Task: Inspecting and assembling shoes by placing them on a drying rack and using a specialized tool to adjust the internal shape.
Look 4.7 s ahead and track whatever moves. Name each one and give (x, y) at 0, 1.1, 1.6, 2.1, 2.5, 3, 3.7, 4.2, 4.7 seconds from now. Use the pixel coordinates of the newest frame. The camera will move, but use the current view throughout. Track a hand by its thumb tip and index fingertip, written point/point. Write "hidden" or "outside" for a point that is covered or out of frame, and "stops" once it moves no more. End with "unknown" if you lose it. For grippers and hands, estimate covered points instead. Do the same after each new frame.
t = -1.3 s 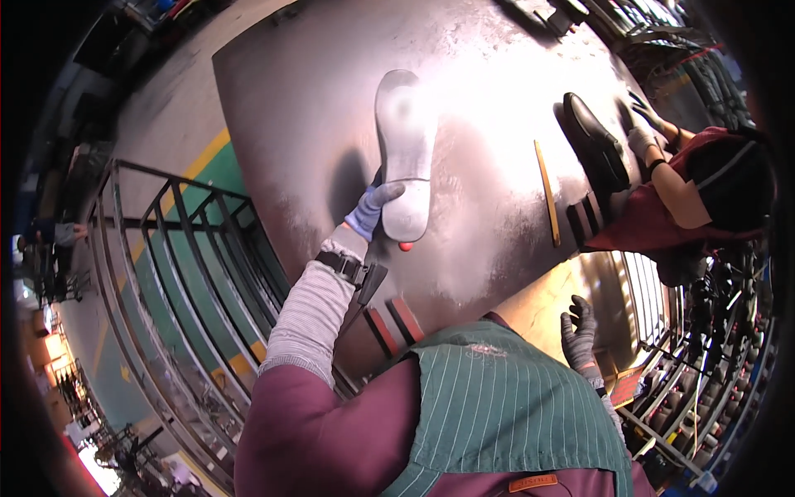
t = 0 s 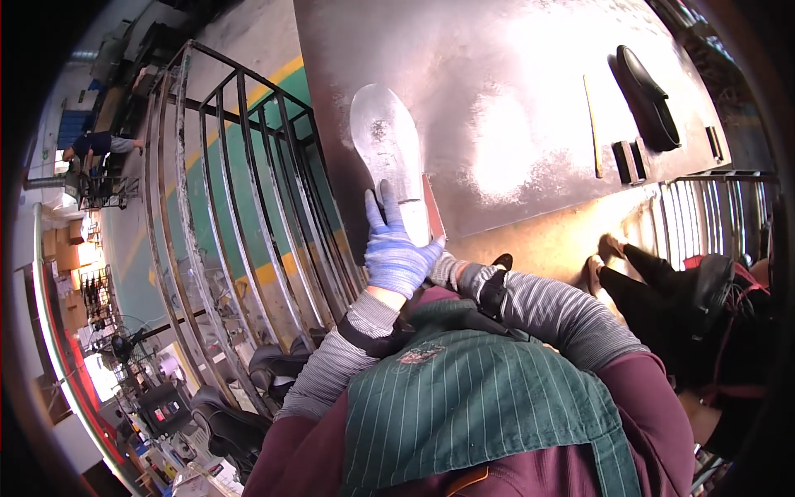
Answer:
silver metal shoe last with red knob: (391, 162) (382, 124) (382, 124) (369, 84) (394, 161) hidden hidden (413, 219) (411, 110)
black leather loafer: (646, 97) (646, 97) (633, 68) (344, 41) (363, 132) (389, 162) (388, 165) (387, 170) (397, 53)
flat gray shoehorn: hidden (637, 243) (634, 135) hidden hidden hidden hidden hidden hidden
left hand: (438, 239)/(376, 182) (652, 116)/(627, 124) (608, 106)/(600, 74) (301, 40)/(342, 47) (363, 76)/(383, 84) (428, 213)/(418, 162) (432, 221)/(426, 178) (383, 231)/(371, 217) (390, 107)/(393, 111)
right hand: (403, 272)/(401, 266) (660, 264)/(647, 270) (651, 158)/(647, 159) (393, 70)/(383, 84) (388, 179)/(366, 194) (404, 258)/(406, 255) (395, 253)/(397, 250) (417, 283)/(446, 229) (446, 187)/(454, 153)

